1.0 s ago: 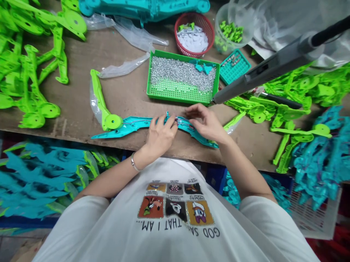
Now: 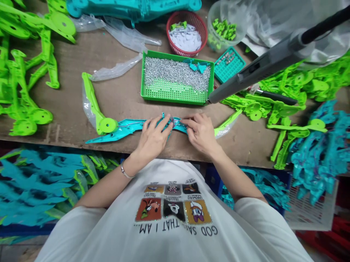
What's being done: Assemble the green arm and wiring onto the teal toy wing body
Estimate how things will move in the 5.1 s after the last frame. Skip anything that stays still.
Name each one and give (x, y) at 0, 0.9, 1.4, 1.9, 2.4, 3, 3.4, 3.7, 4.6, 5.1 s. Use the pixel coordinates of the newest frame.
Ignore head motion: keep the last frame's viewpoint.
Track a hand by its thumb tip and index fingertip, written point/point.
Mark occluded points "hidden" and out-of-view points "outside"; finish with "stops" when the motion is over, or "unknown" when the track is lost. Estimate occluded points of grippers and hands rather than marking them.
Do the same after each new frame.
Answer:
left hand: (168, 132)/(174, 124) (170, 130)/(174, 123) (169, 130)/(174, 123) (167, 131)/(175, 123) (167, 130)/(175, 123) (167, 131)/(175, 123) (167, 131)/(175, 123) (167, 131)/(175, 123) (173, 124)/(174, 126) (173, 124)/(173, 126)
right hand: (189, 126)/(179, 122) (188, 128)/(189, 128) (185, 126)/(185, 128) (184, 127)/(180, 129) (197, 122)/(194, 121) (194, 136)/(185, 133) (187, 129)/(185, 131) (187, 128)/(178, 126) (196, 129)/(191, 124) (195, 134)/(189, 131)

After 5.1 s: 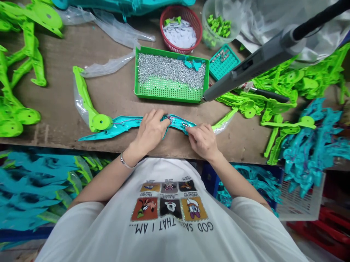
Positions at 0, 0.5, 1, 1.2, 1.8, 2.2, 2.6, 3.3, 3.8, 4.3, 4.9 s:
left hand: (168, 123)/(168, 124) (168, 122)/(168, 125) (168, 122)/(168, 124) (169, 121)/(169, 124) (170, 123)/(172, 125) (170, 123)/(171, 125) (170, 124)/(170, 126) (168, 121)/(170, 122) (166, 133)/(171, 124) (169, 134)/(173, 124) (169, 139)/(173, 126)
right hand: (190, 132)/(184, 130) (189, 132)/(182, 130) (183, 127)/(177, 126) (184, 128)/(177, 126) (184, 127)/(177, 127) (183, 128)/(176, 129) (195, 126)/(193, 120) (180, 127)/(177, 127) (181, 127)/(178, 128) (181, 127)/(177, 127) (174, 116)/(172, 118)

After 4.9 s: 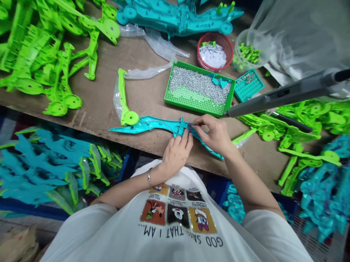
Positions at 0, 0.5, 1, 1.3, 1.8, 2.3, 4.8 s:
green toy arm with clear blade: (241, 138) (241, 138) (241, 138) (232, 141) (231, 139) (233, 137) (222, 147)
right hand: (196, 125)/(193, 126) (171, 126)/(167, 127) (186, 119)/(179, 121) (231, 138)/(222, 137) (235, 144)/(236, 140) (235, 142)/(235, 138) (147, 66)/(156, 48)

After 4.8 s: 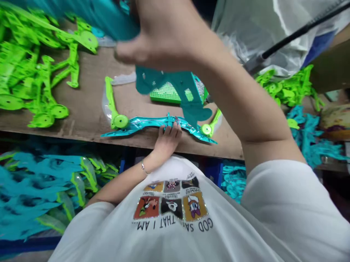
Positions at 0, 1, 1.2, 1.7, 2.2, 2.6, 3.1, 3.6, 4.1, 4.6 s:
teal wing cover shell: (148, 55) (177, 99) (177, 103) (171, 110) (170, 118) (171, 115) (168, 113) stops
right hand: (132, 60)/(136, 48) (170, 105)/(165, 100) (169, 107)/(164, 99) (159, 111)/(165, 115) (151, 111)/(155, 112) (135, 89)/(132, 93) (129, 90)/(124, 96) (130, 91)/(124, 98) (131, 94)/(122, 95) (130, 97)/(122, 97)

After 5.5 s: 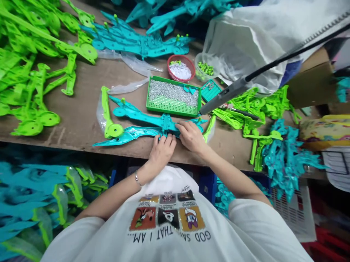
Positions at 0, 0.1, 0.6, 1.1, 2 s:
teal wing cover shell: (166, 123) (166, 123) (171, 112) (165, 114) (165, 118)
right hand: (181, 131)/(174, 126) (181, 131)/(175, 128) (193, 117)/(191, 111) (176, 116)/(178, 113) (171, 127)/(168, 117)

